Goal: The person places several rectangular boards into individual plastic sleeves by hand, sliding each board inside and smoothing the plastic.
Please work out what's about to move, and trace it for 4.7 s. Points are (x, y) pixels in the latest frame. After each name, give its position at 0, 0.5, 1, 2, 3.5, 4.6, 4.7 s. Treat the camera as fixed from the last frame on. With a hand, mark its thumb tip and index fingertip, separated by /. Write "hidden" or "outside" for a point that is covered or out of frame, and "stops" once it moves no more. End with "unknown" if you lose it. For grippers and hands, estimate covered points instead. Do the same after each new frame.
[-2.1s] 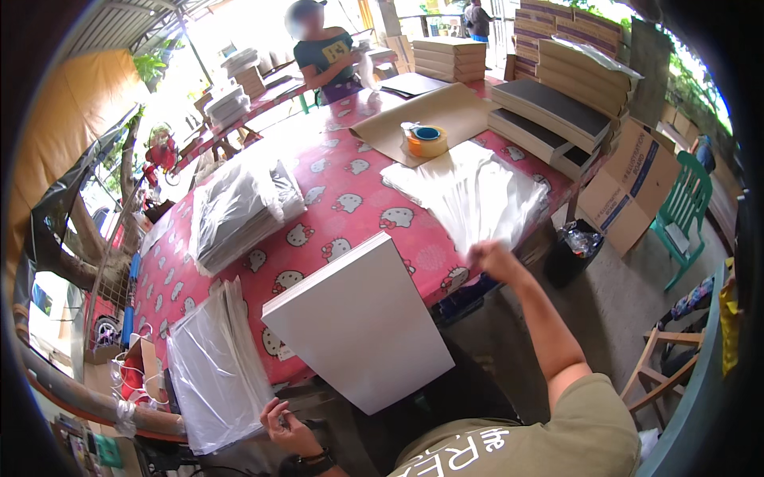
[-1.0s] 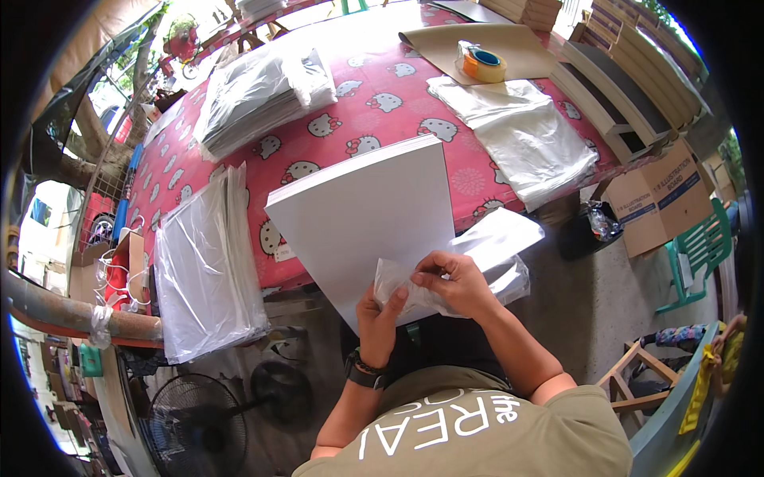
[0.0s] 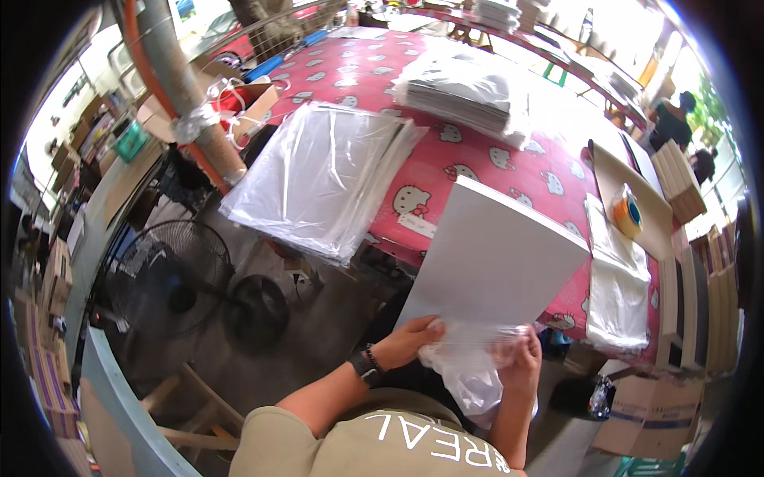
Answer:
black and white board: (492, 262) (492, 262) (492, 262) (492, 262) (492, 262) (469, 307) (468, 290)
clear plastic sleeve: (472, 370) (523, 348) (569, 379) (489, 393) (462, 323) (479, 303) (475, 289)
clear plastic sleeve: hidden (363, 309) (351, 281) (401, 314) (470, 414) (432, 350) (428, 350)
left hand: (441, 323)/(448, 327) (257, 247)/(271, 245) (290, 196)/(291, 212) (440, 387)/(447, 374) (352, 251)/(368, 248) (406, 238)/(404, 239) (399, 260)/(399, 262)
right hand: (522, 337)/(515, 338) (591, 332)/(583, 336) (569, 333)/(559, 339) (466, 364)/(463, 366) (531, 397)/(519, 375) (573, 308)/(567, 297) (554, 319)/(551, 312)

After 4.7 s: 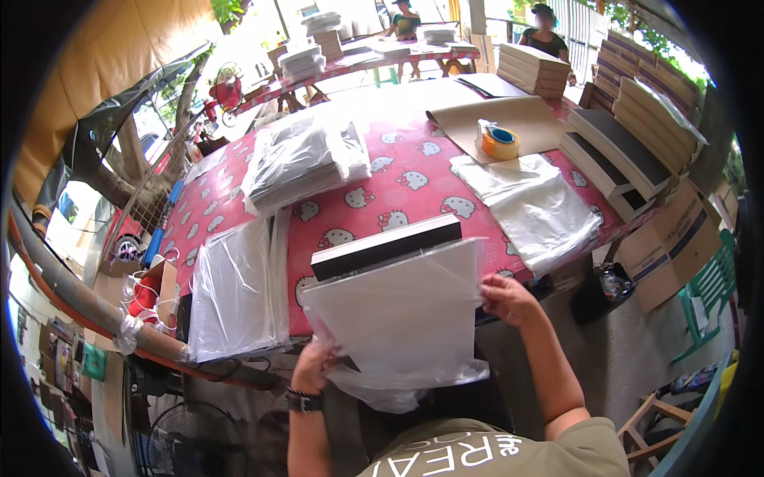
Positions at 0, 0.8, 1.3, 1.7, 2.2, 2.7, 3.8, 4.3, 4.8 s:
black and white board: (400, 322) (404, 333) (397, 327) (394, 343) (396, 270) (346, 227) (234, 296) (230, 301) (230, 306)
clear plastic sleeve: (400, 320) (404, 333) (397, 327) (394, 343) (397, 270) (345, 227) (234, 296) (229, 301) (230, 306)
clear plastic sleeve: (406, 388) (428, 396) (437, 395) (437, 397) (436, 392) (463, 358) (290, 393) (295, 394) (321, 391)
left hand: (331, 340)/(333, 341) (360, 385)/(357, 385) (363, 388)/(354, 384) (363, 390)/(358, 388) (377, 393)/(366, 384) (325, 346)/(313, 335) (228, 349)/(227, 341) (231, 357)/(223, 360) (256, 344)/(264, 351)
right hand: (485, 287)/(479, 285) (476, 365)/(478, 359) (476, 345)/(480, 333) (459, 350)/(457, 341) (466, 335)/(464, 322) (413, 344)/(411, 332) (413, 394)/(410, 388) (419, 395)/(416, 390) (424, 392)/(422, 386)

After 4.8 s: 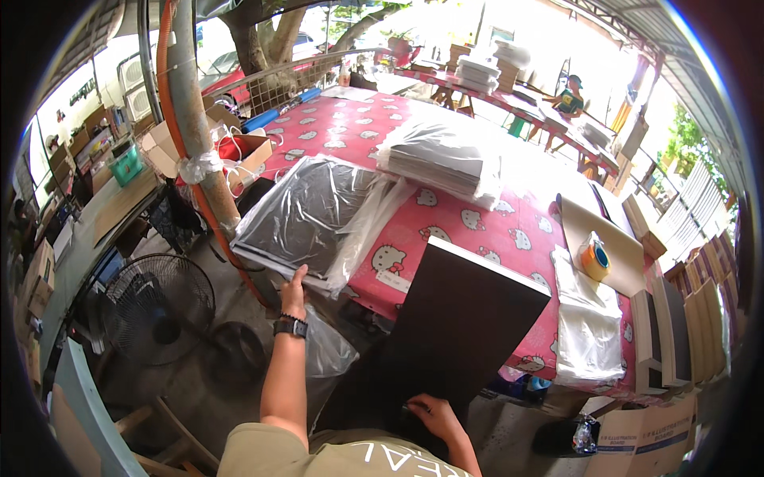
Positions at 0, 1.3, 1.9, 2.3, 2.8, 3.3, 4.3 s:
black and white board: (307, 218) (314, 218) (333, 215) stops
clear plastic sleeve: (307, 218) (314, 218) (333, 215) stops
clear plastic sleeve: (325, 346) (312, 341) (377, 363) (436, 379) (444, 365) (452, 378) (447, 386)
left hand: (303, 266)/(304, 276) (294, 256)/(262, 258) (417, 382)/(429, 374) (443, 352)/(461, 329) (444, 364)/(449, 342) (446, 379)/(451, 359) (451, 359)/(449, 364)
right hand: (412, 407)/(412, 402) (402, 408)/(402, 403) (426, 379)/(432, 358) (438, 382)/(448, 359) (451, 373)/(452, 370) (459, 372)/(464, 361) (461, 364)/(459, 363)

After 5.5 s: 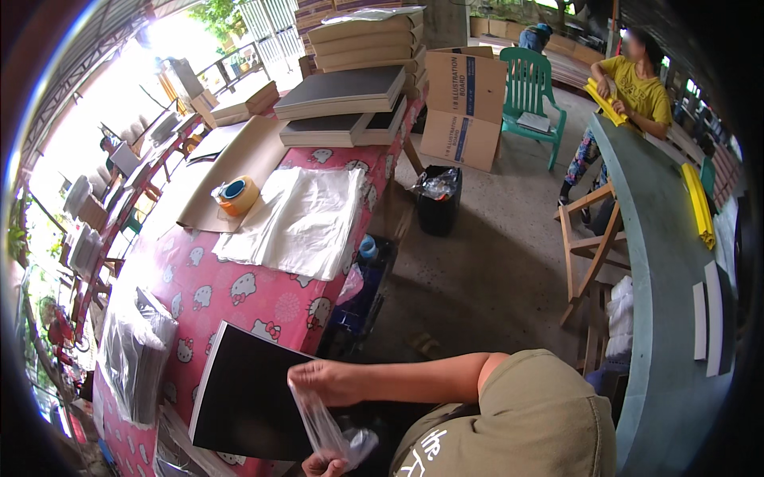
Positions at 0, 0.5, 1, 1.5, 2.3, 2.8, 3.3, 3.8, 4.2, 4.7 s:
black and white board: (263, 396) (263, 396) (263, 396) (263, 396) (285, 413) (287, 419) (296, 408) (295, 393) (296, 387) (292, 393)
clear plastic sleeve: (328, 432) (311, 455) (303, 432) (312, 404) (238, 402) (235, 414) (265, 406) (288, 394) (292, 390) (286, 397)
left hand: (332, 455)/(335, 457) outside/(306, 476) outside/(273, 475) outside (215, 453)/(191, 441) outside/(215, 472) outside/(279, 475) (330, 464)/(335, 459) (341, 456)/(343, 458) (316, 458)/(302, 460)
right hand: (291, 374)/(298, 386) (336, 419)/(343, 420) (321, 367)/(310, 382) (318, 322)/(295, 347) (258, 335)/(236, 323) (255, 342)/(259, 341) (320, 347)/(314, 349) (368, 360)/(367, 355) (384, 364)/(381, 361) (364, 371)/(359, 360)

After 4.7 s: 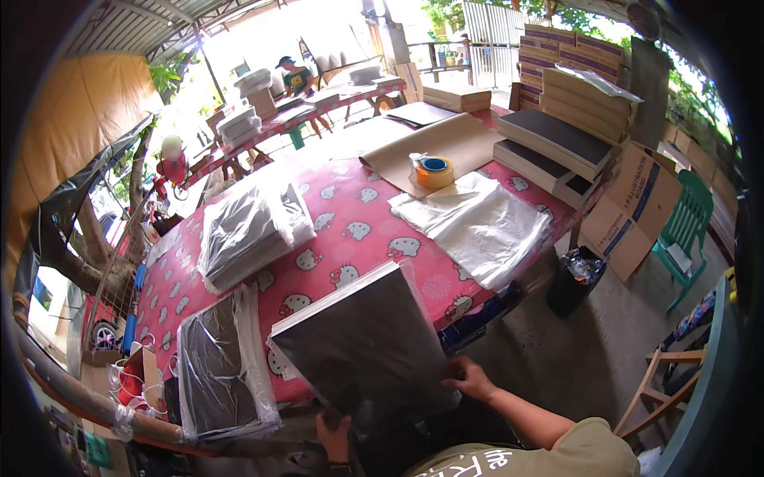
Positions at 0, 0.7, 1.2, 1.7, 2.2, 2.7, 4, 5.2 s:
black and white board: (368, 355) (372, 378) (367, 311) (287, 319) (188, 363) (221, 368) (227, 370) (227, 370)
clear plastic sleeve: (368, 355) (371, 378) (366, 311) (287, 319) (189, 363) (222, 368) (227, 370) (227, 370)
left hand: (346, 419)/(331, 413) (351, 430)/(348, 427) (355, 418)/(351, 409) (287, 437)/(263, 427) (201, 427)/(198, 422) (228, 439)/(232, 426) (276, 363)/(282, 354) (286, 363)/(303, 366)
right hand: (448, 378)/(450, 366) (440, 381)/(442, 369) (442, 345)/(440, 333) (394, 395)/(386, 385) (415, 394)/(411, 390) (412, 391)/(408, 389) (483, 272)/(486, 266) (498, 260)/(498, 257)

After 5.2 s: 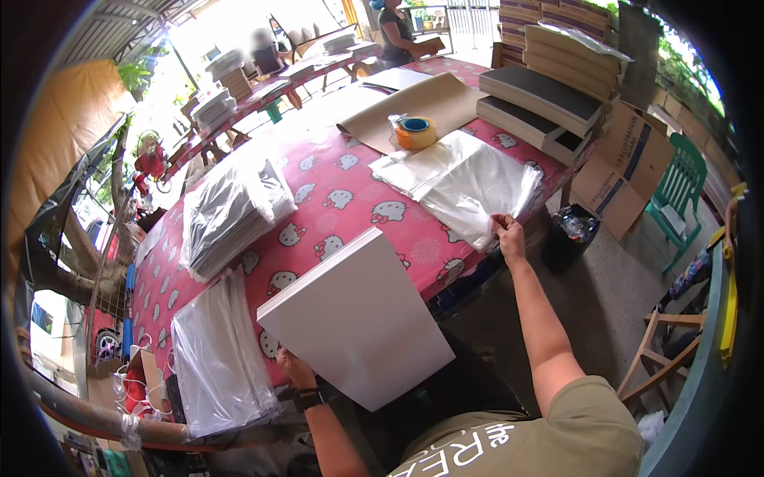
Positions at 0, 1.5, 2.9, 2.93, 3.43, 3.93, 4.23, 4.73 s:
clear plastic sleeve: (477, 191) (489, 177) (441, 332) (442, 337) (440, 318) (438, 319) (449, 320) (428, 340)
left hand: (281, 344)/(298, 345) (282, 346)/(298, 348) (396, 363)/(392, 350) (394, 361)/(393, 350) (389, 360)/(389, 356) (391, 359)/(392, 353) (390, 359)/(392, 362) (354, 373)/(375, 356)
right hand: (491, 220)/(491, 217) (494, 212)/(498, 211) (408, 344)/(406, 341) (408, 343)/(406, 341) (405, 342)/(405, 344) (413, 324)/(410, 325) (405, 342)/(405, 342) (406, 337)/(407, 336)

